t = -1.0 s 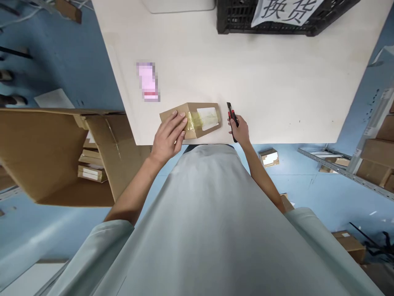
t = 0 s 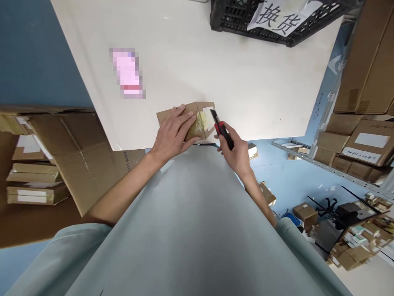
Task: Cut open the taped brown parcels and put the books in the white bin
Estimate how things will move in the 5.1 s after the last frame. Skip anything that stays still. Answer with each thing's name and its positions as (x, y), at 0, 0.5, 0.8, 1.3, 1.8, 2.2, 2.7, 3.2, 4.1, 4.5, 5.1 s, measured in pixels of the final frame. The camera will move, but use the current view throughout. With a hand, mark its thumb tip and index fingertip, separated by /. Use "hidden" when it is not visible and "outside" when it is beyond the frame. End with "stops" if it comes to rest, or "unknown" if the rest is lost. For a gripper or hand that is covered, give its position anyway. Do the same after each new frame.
taped brown cardboard parcel: (187, 121) (204, 118) (211, 121) stops
red and black utility knife: (222, 130) (232, 128) (235, 129) (235, 133) (234, 130) (233, 131) (236, 129) (233, 126) (233, 127) (231, 126) (237, 135)
left hand: (199, 140)/(197, 117) (223, 136)/(224, 115) (229, 136)/(232, 118) (230, 139)/(231, 119) (230, 140)/(230, 120) (227, 136)/(227, 120) (226, 138)/(226, 121) stops
right hand: (220, 135)/(220, 121) (233, 135)/(232, 118) (237, 135)/(235, 121) (233, 137)/(234, 123) (233, 141)/(234, 125) (236, 146)/(234, 128) (239, 144)/(236, 125) (237, 140)/(234, 122) (236, 140)/(235, 121) (233, 141)/(232, 120) (240, 148)/(237, 130)

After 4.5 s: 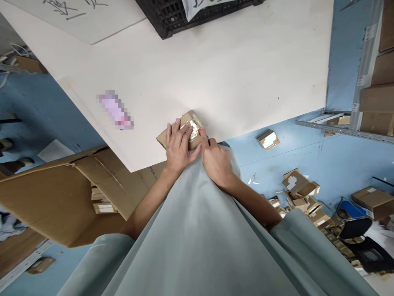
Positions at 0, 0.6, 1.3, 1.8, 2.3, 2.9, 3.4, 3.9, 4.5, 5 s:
taped brown cardboard parcel: (182, 133) (182, 134) (183, 135) (182, 134) (183, 131) (177, 137) (159, 149) (171, 137) stops
red and black utility knife: (200, 132) (209, 140) (204, 134) (203, 133) (199, 128) (215, 130) (197, 127) (202, 126) (162, 145) (158, 144)
left hand: (204, 144)/(195, 127) (204, 144)/(195, 129) (205, 146)/(195, 130) (205, 146)/(195, 129) (202, 140)/(192, 123) (193, 151)/(180, 134) (156, 167)/(143, 154) (151, 149)/(147, 137) (153, 148)/(157, 138) (156, 147)/(157, 138)
right hand: (207, 148)/(200, 126) (216, 153)/(209, 134) (210, 145)/(205, 126) (211, 145)/(204, 126) (207, 146)/(196, 124) (217, 135)/(213, 123) (191, 127)/(192, 128) (194, 134)/(199, 126) (164, 149)/(163, 139) (165, 145)/(159, 139)

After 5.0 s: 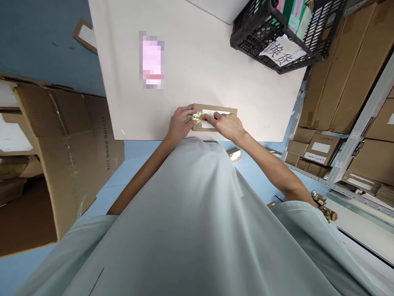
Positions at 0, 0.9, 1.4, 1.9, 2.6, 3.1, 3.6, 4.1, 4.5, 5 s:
taped brown cardboard parcel: (213, 118) (216, 119) (213, 119) (224, 120) (241, 118) (230, 116) stops
red and black utility knife: (206, 118) (240, 124) (234, 123) (243, 123) (255, 126) (241, 127) (226, 130) (225, 126) (225, 125) (223, 123)
left hand: (198, 120)/(196, 113) (202, 119)/(196, 113) (198, 118)/(196, 111) (223, 125)/(219, 108) (238, 135)/(239, 103) (220, 136)/(216, 106) (219, 108)/(217, 108) (220, 108)/(220, 105) stops
right hand: (218, 121)/(205, 115) (250, 128)/(238, 122) (237, 124)/(231, 123) (245, 123)/(237, 122) (258, 127)/(249, 122) (240, 130)/(232, 121) (225, 132)/(221, 126) (224, 128)/(223, 120) (225, 127)/(224, 120) (226, 126)/(224, 124)

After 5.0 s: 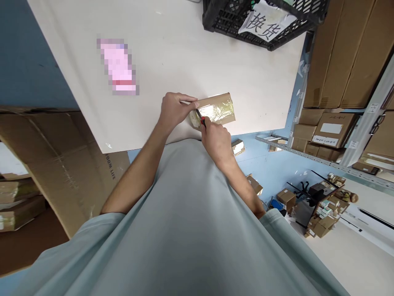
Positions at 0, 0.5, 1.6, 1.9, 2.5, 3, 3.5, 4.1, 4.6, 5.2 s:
taped brown cardboard parcel: (213, 112) (215, 115) (220, 118) (225, 114) (220, 119) (222, 119) (221, 119) (221, 119) (221, 115) (220, 120)
red and black utility knife: (203, 123) (205, 132) (217, 139) (250, 123) (242, 125) (240, 127) (240, 131) (241, 129) (244, 123) (247, 115)
left hand: (197, 105)/(197, 101) (199, 109)/(199, 106) (207, 112)/(202, 112) (235, 121)/(228, 102) (234, 126)/(232, 113) (234, 125)/(231, 114) (233, 125)/(229, 114) (231, 125)/(225, 115) (229, 122)/(223, 110) (228, 128)/(224, 116)
right hand: (205, 126)/(205, 123) (210, 140)/(209, 135) (225, 146)/(218, 137) (250, 126)/(245, 121) (245, 127)/(237, 125) (243, 129)/(236, 125) (244, 137)/(239, 130) (245, 133)/(239, 128) unknown

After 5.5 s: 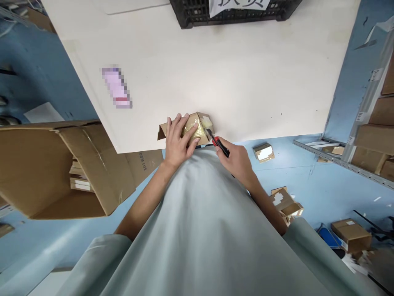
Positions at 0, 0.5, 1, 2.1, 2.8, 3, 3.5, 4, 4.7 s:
taped brown cardboard parcel: (187, 131) (189, 129) (190, 127) (188, 125) (185, 124) (186, 125) (184, 125) (182, 129) (169, 133)
red and black utility knife: (218, 144) (211, 141) (213, 143) (208, 131) (209, 132) (213, 135) (210, 129) (248, 113) (243, 123)
left hand: (199, 138)/(198, 125) (198, 139)/(197, 125) (199, 136)/(197, 123) (201, 133)/(198, 120) (200, 131)/(199, 118) (200, 132)/(199, 119) (200, 131)/(199, 118) (192, 138)/(188, 117) (138, 138)/(138, 120)
right hand: (219, 148)/(213, 143) (213, 148)/(211, 142) (217, 150)/(212, 150) (210, 141)/(210, 130) (212, 142)/(212, 133) (215, 143)/(214, 134) (214, 136)/(213, 131) (245, 119)/(251, 109) (194, 129)/(197, 135)

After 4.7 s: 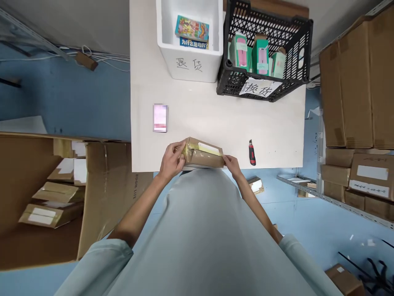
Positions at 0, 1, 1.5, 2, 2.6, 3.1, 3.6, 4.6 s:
taped brown cardboard parcel: (204, 154) (204, 139) (205, 141) (205, 141) (205, 142) (205, 138) stops
left hand: (183, 155)/(187, 142) (188, 143)/(188, 143) (191, 154)/(183, 135) (192, 152)/(199, 142) (186, 153)/(184, 138) (185, 144)/(187, 137) (186, 139)/(189, 139) (189, 139)/(194, 141)
right hand: (222, 153)/(220, 159) (223, 133)/(222, 133) (220, 127)/(224, 134) (218, 144)/(214, 144) (222, 158)/(225, 147) (220, 156)/(219, 143) (220, 155)/(219, 144) (220, 155)/(219, 147)

